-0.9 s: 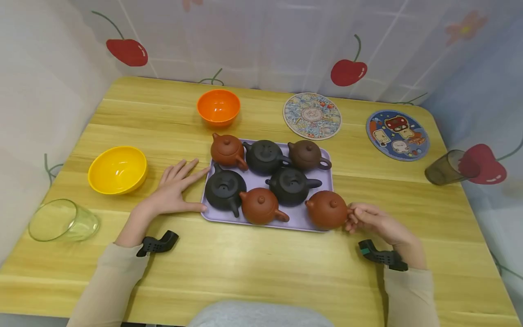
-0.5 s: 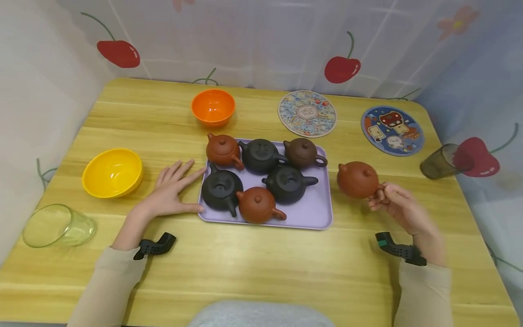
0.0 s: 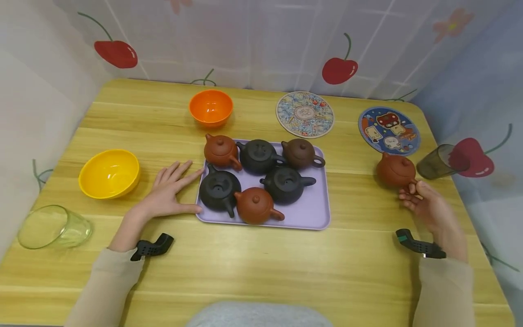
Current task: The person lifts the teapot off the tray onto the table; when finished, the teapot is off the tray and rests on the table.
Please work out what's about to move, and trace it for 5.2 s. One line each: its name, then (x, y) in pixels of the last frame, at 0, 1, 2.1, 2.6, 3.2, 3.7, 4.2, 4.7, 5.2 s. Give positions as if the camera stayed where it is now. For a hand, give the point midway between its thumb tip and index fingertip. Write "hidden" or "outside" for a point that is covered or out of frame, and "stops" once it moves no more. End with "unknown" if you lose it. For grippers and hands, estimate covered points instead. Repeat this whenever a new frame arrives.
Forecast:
black clay teapot: (284, 184) (284, 184) (285, 185) (284, 185) (304, 180) (364, 158) stops
right hand: (418, 189) (425, 182) (306, 180) (304, 181) (331, 176) (386, 169) (383, 170) (383, 171) (390, 178)

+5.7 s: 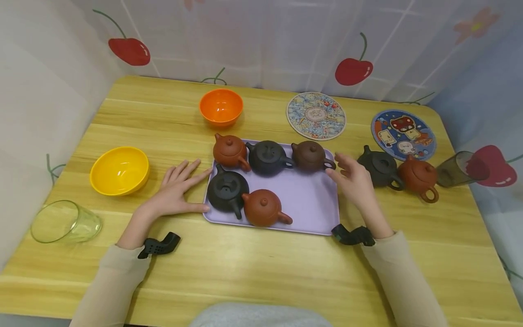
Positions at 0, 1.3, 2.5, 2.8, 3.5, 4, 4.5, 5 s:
dark brown clay teapot: (309, 156) (338, 159) (438, 221) stops
right hand: (334, 161) (362, 167) (460, 238) (463, 236) (422, 202) (281, 215) (281, 212) (289, 210)

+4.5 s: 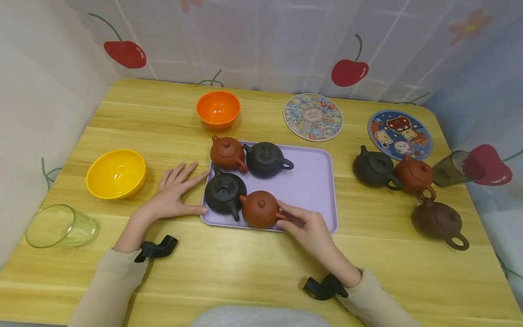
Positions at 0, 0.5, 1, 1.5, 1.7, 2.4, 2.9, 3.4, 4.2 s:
red-brown clay teapot: (261, 209) (266, 210) (326, 192) (391, 201) (394, 205) stops
right hand: (279, 213) (287, 211) (353, 199) (414, 213) (416, 216) (419, 219) (368, 183) (291, 165) (289, 161)

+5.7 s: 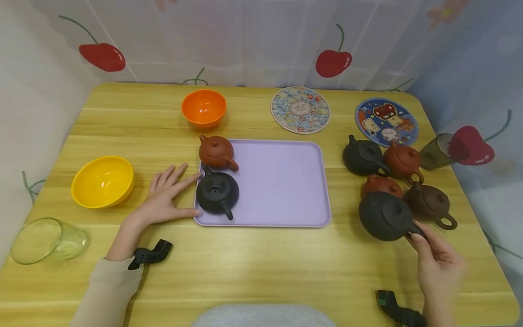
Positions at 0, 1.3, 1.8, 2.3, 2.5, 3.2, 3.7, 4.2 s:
round black clay teapot: (386, 216) (441, 251) (440, 248) (434, 248) stops
right hand: (418, 231) (473, 272) (473, 272) unknown

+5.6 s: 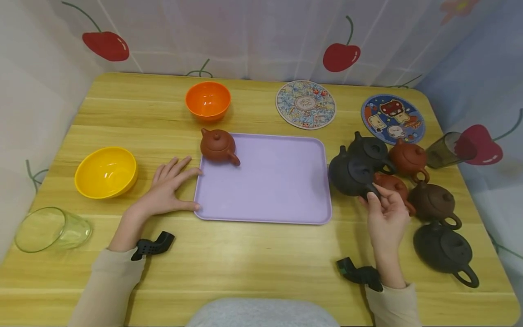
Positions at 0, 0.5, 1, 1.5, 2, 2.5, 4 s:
small red-brown clay teapot: (218, 145) (218, 145) (218, 145) (218, 145) (218, 145) (216, 146) (290, 161)
right hand: (374, 191) (368, 191) (365, 193) (381, 177) (259, 159) (230, 146) (307, 165)

